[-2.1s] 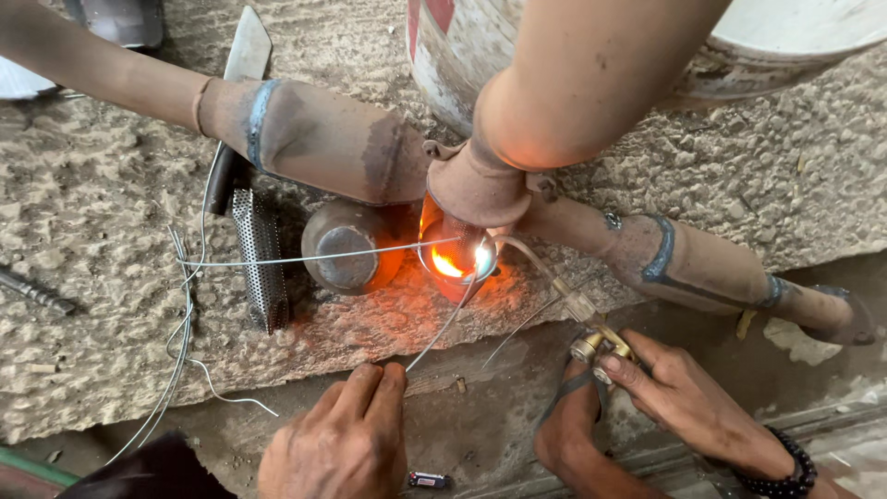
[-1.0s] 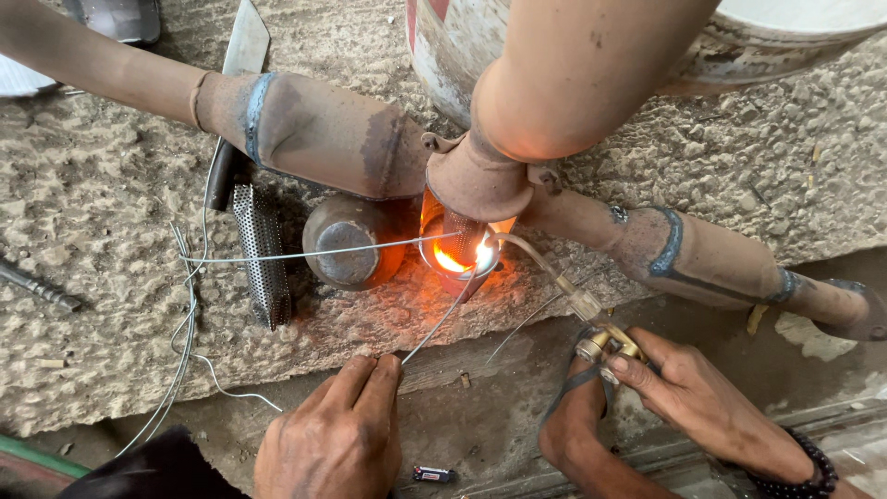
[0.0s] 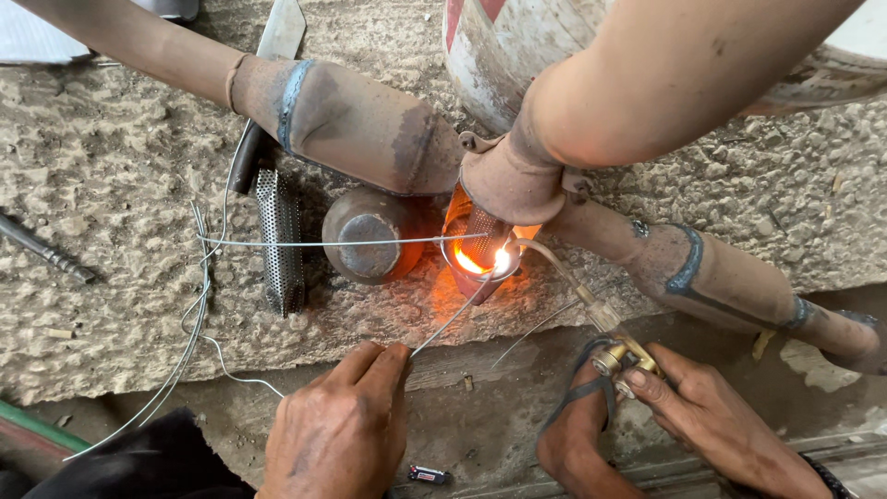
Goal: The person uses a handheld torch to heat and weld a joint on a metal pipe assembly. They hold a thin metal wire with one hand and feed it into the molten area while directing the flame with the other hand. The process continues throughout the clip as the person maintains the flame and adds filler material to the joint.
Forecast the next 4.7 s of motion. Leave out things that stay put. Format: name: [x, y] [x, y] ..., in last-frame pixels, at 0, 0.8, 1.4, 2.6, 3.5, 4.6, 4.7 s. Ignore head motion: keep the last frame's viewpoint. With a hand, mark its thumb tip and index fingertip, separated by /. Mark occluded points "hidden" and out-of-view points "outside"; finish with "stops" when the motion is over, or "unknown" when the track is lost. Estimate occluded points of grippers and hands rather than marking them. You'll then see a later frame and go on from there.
left hand: [394, 386]/[402, 353] [397, 375]/[399, 379] [397, 370]/[410, 354] [390, 360]/[405, 350] [404, 359]/[409, 352] [401, 368]/[413, 344] [393, 370]/[408, 354]
right hand: [630, 372]/[651, 401] [632, 371]/[626, 393] [638, 368]/[614, 381] [643, 358]/[610, 372] [638, 367]/[613, 364] [628, 373]/[634, 391] [628, 375]/[643, 396]

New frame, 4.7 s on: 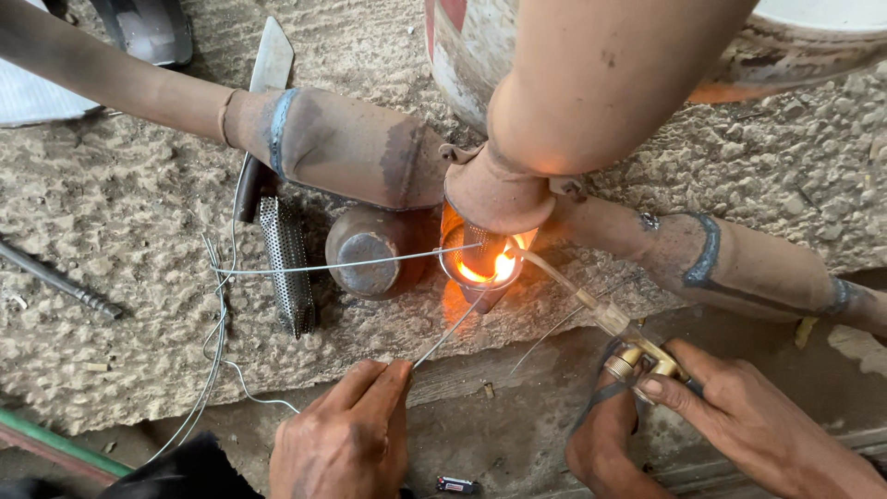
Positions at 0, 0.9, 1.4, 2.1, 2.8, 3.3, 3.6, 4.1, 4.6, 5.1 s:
brass gas welding torch: [611, 319] [614, 322] [614, 318] [612, 320] [611, 316] [609, 316] [611, 318] [647, 311] [635, 310] [632, 308]
thin metal filler wire: [449, 331] [442, 328] [445, 327] [461, 335] [467, 336] [481, 332] [471, 330] [416, 344] [407, 320] [420, 331]
left hand: [394, 390]/[407, 374] [406, 375]/[400, 379] [407, 379]/[406, 379] [414, 408]/[424, 368] [422, 415]/[430, 366] [435, 408]/[439, 377] [419, 407]/[431, 367] [353, 400]/[349, 413] [353, 371]/[325, 397] [373, 379]/[355, 401]
right hand: [643, 378]/[662, 400] [649, 389]/[645, 387] [646, 380]/[674, 398] [643, 381]/[662, 399] [637, 375]/[650, 398] [637, 372]/[649, 401] [643, 373]/[617, 392] [665, 419]/[673, 354] [667, 382]/[646, 343] [650, 370]/[655, 389]

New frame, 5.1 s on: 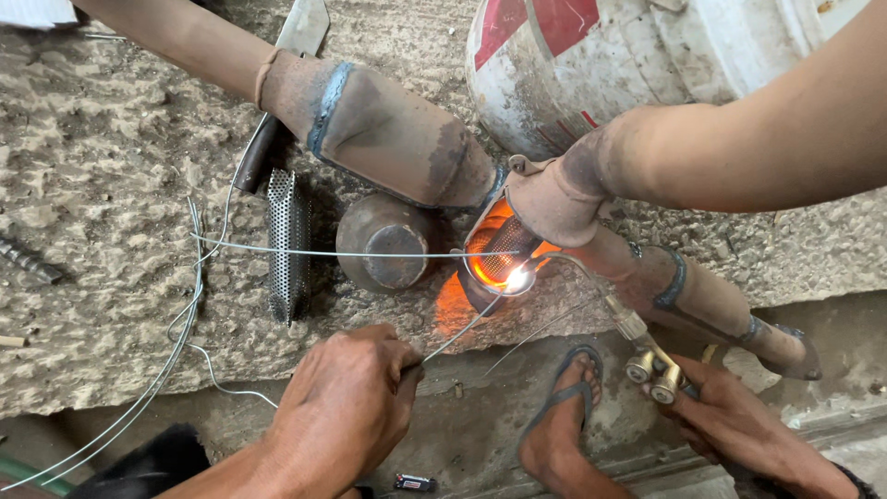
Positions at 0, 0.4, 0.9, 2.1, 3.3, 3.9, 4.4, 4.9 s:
thin metal filler wire: [463, 330] [468, 330] [469, 323] [471, 316] [471, 317] [472, 312] [467, 304] [468, 304]
left hand: [412, 374]/[393, 395] [419, 367]/[398, 394] [412, 356]/[395, 388] [419, 339]/[393, 377] [407, 363]/[404, 377] [414, 350]/[406, 368] [406, 341]/[400, 361] [394, 350]/[393, 361]
right hand: [644, 380]/[642, 396] [642, 378]/[654, 407] [644, 380]/[659, 407] [644, 382]/[648, 403] [640, 380]/[653, 403] [643, 381]/[623, 377] [645, 380]/[626, 383] [644, 374]/[637, 398]

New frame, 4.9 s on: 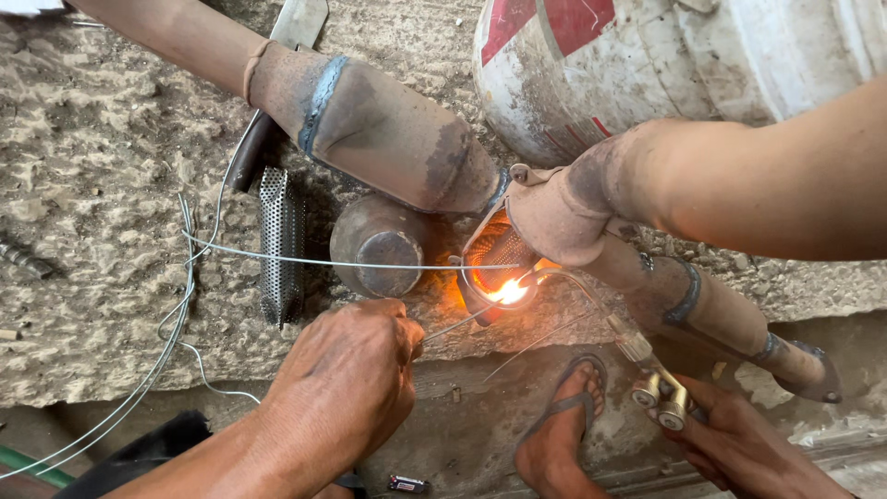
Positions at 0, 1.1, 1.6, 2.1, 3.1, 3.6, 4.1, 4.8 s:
brass gas welding torch: [633, 345] hidden hidden [764, 225] [632, 437] [557, 413] [541, 400] [542, 396]
thin metal filler wire: [462, 322] [401, 329] [423, 342] [429, 340] [400, 325] [391, 275] [391, 278] [402, 286]
left hand: [381, 369]/[379, 381] [359, 344]/[355, 332] [302, 379]/[309, 363] [294, 386]/[308, 390] [311, 369]/[319, 370] [293, 291]/[275, 303] [299, 297]/[303, 318] [312, 302]/[279, 313]

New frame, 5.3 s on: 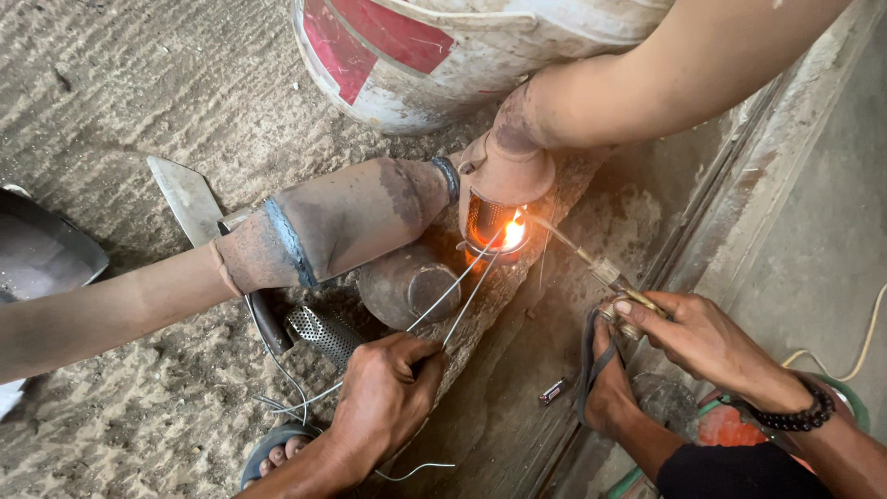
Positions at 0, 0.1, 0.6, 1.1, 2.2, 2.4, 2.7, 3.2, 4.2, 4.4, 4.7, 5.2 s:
thin metal filler wire: [470, 298] [471, 296] [470, 297] [472, 298] [479, 294] [480, 297] [479, 298] [481, 297] [494, 299] [495, 297] [493, 297] [484, 296]
left hand: [439, 355]/[431, 377] [438, 355]/[441, 368] [440, 352]/[431, 380] [446, 353]/[422, 384] [453, 349]/[432, 378] [454, 352]/[436, 381] [451, 353]/[432, 383] [452, 355]/[443, 381] [474, 352]/[467, 372] [474, 351]/[472, 364] [470, 350]/[459, 373] [461, 350]/[446, 376]
right hand: [622, 306]/[617, 329] [622, 306]/[611, 326] [623, 307]/[610, 320] [619, 307]/[607, 320] [617, 306]/[608, 321] [618, 306]/[605, 320] [617, 306]/[605, 322] [619, 305]/[599, 314] [621, 305]/[598, 314] [623, 306]/[599, 313] [621, 308]/[602, 321] [629, 305]/[616, 325]

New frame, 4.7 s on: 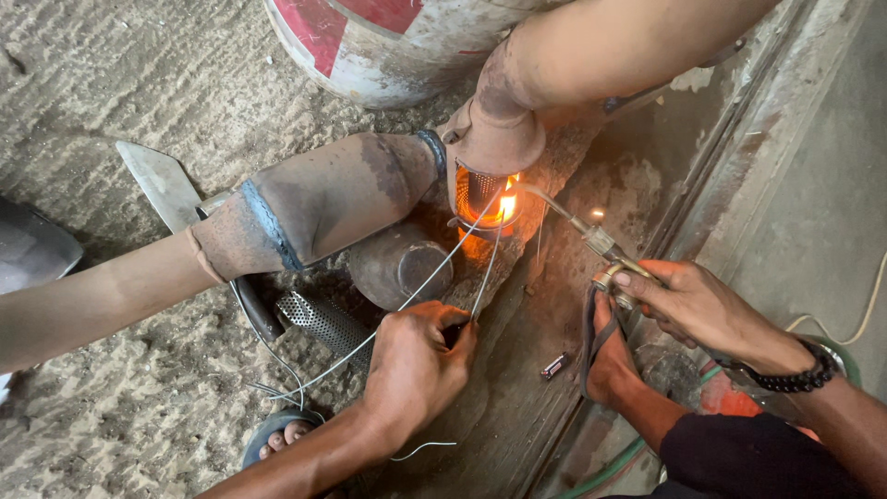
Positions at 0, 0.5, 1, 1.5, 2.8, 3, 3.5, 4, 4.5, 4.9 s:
thin metal filler wire: [488, 272] [478, 271] [465, 272] stops
left hand: [466, 327]/[455, 350] [456, 327]/[441, 354] [440, 323]/[440, 338] [442, 319]/[449, 318] [441, 312]/[434, 335] [439, 313]/[435, 333] [441, 312]/[431, 339] [443, 308]/[429, 338] [451, 303]/[444, 330] [450, 306]/[459, 314]
right hand: [621, 277]/[601, 293] [629, 274]/[616, 296] [632, 266]/[608, 284] stops

